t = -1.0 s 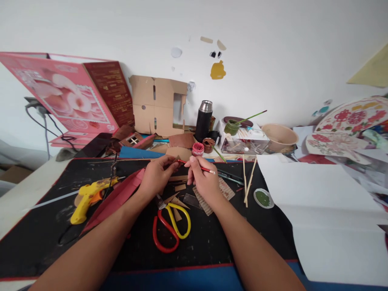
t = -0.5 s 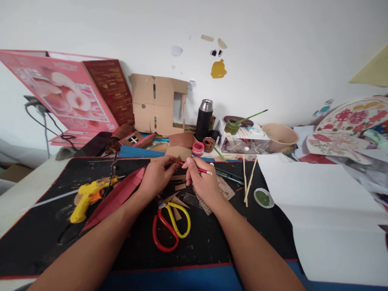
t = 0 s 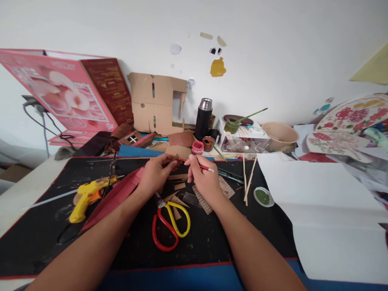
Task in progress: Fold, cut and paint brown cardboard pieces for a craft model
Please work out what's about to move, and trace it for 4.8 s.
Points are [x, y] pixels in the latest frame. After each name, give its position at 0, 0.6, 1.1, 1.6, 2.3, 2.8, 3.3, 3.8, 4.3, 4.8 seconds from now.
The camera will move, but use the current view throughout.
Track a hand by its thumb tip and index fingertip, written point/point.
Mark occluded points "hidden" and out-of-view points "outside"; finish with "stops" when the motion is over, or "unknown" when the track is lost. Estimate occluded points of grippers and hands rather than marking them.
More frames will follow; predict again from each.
red pencil: [198, 165] [196, 166] [193, 170] [190, 173] [193, 170] [197, 166] [195, 168] stops
right hand: [190, 156]/[184, 166] [188, 157]/[184, 168] [184, 162]/[180, 171] [180, 165]/[176, 174] [183, 163]/[179, 172] [190, 156]/[184, 166] [186, 159]/[181, 170] [184, 161]/[181, 173] [186, 159]/[183, 171] [183, 162]/[181, 173]

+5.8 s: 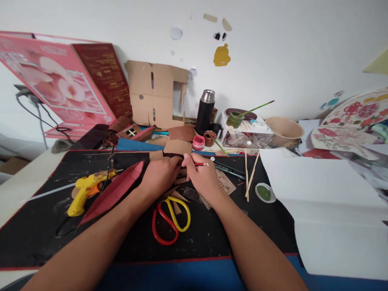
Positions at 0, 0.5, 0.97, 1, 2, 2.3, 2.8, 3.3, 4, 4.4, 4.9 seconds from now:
red pencil: [195, 164] [203, 159] [201, 158] [200, 158] [197, 161] [203, 159] [198, 161] stops
left hand: [178, 164]/[177, 164] [181, 161]/[181, 160] [186, 157]/[183, 157] [186, 156]/[183, 157] [184, 159]/[181, 154] [189, 161]/[187, 160] [188, 158]/[184, 161] [184, 158]/[179, 159] [182, 160]/[175, 158] stops
right hand: [185, 155]/[182, 167] [195, 147]/[189, 159] [191, 148]/[188, 155] [189, 149]/[187, 156] [182, 157]/[185, 162] [186, 153]/[190, 158] [184, 155]/[187, 160] [182, 155]/[185, 160] [193, 150]/[187, 164] [191, 151]/[186, 165] [189, 152]/[185, 166]

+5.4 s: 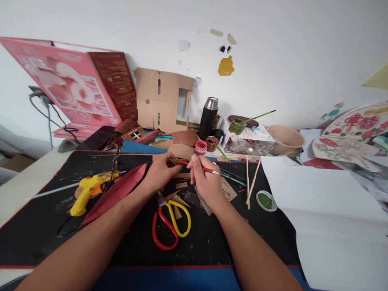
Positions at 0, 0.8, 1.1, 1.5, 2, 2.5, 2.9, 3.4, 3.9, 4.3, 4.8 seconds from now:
red pencil: [199, 167] [197, 169] [205, 163] [206, 163] [203, 165] [200, 167] [187, 170] [168, 176] stops
red and yellow scissors: [168, 215] [168, 215] [168, 215] [168, 215] [168, 215] [168, 215] [168, 215] [168, 215] [165, 213] [165, 216] [184, 172]
small brown cardboard piece: [174, 161] [173, 162] [174, 161] [174, 160] [178, 165] [170, 154] [168, 151] [164, 150] [165, 149] [158, 141] [166, 147]
left hand: [182, 166]/[178, 165] [180, 165]/[177, 165] [182, 164]/[181, 160] [182, 163]/[180, 160] [185, 166]/[185, 164] [175, 155]/[177, 150] [171, 151]/[174, 145] [169, 149]/[173, 142] [169, 149]/[173, 142] [157, 140]/[159, 131] [167, 145]/[169, 151]
right hand: [193, 156]/[188, 170] [190, 159]/[186, 171] [202, 151]/[194, 163] [201, 151]/[194, 162] [197, 154]/[191, 165] [197, 157]/[192, 166] [187, 171]/[184, 169] [173, 191]/[173, 187] [164, 230]/[166, 215] [162, 226]/[167, 216] [182, 176]/[188, 175]

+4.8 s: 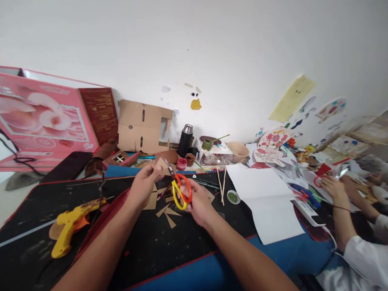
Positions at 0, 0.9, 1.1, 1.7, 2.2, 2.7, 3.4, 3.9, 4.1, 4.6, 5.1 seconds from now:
red and yellow scissors: [178, 184] [180, 184] [181, 182] [175, 178] [174, 188] stops
small brown cardboard piece: [161, 167] [161, 163] [157, 161] [153, 161] [155, 164] [155, 164] [157, 165] [162, 166] stops
left hand: [163, 165]/[161, 170] [164, 164]/[161, 169] [159, 162]/[156, 168] [156, 160]/[153, 170] [160, 162]/[153, 170] [160, 162]/[153, 170] [161, 162]/[153, 170] [169, 165]/[159, 172] [169, 166]/[162, 174] [171, 166]/[164, 175] [169, 167]/[165, 178]
right hand: [178, 187]/[180, 186] [182, 177]/[167, 183] [185, 175]/[168, 180] [173, 170]/[164, 178] [171, 183]/[160, 188] [175, 183]/[160, 190] [172, 184]/[158, 190] [167, 186]/[164, 195] [167, 187]/[163, 194] [165, 187]/[164, 194] [165, 186]/[168, 196]

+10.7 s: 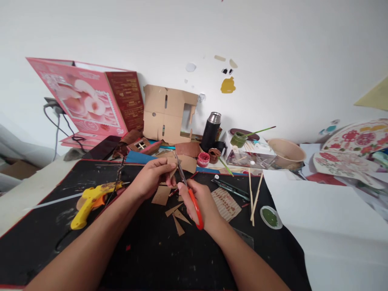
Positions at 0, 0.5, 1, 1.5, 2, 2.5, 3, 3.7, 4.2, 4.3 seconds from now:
right hand: [176, 185]/[184, 197] [176, 185]/[177, 194] [175, 188]/[173, 192] [178, 184]/[175, 193] [178, 183]/[176, 194] [178, 182]/[177, 194] [177, 183]/[180, 196] [174, 185]/[179, 197] [175, 186]/[182, 198] [175, 186]/[183, 198]

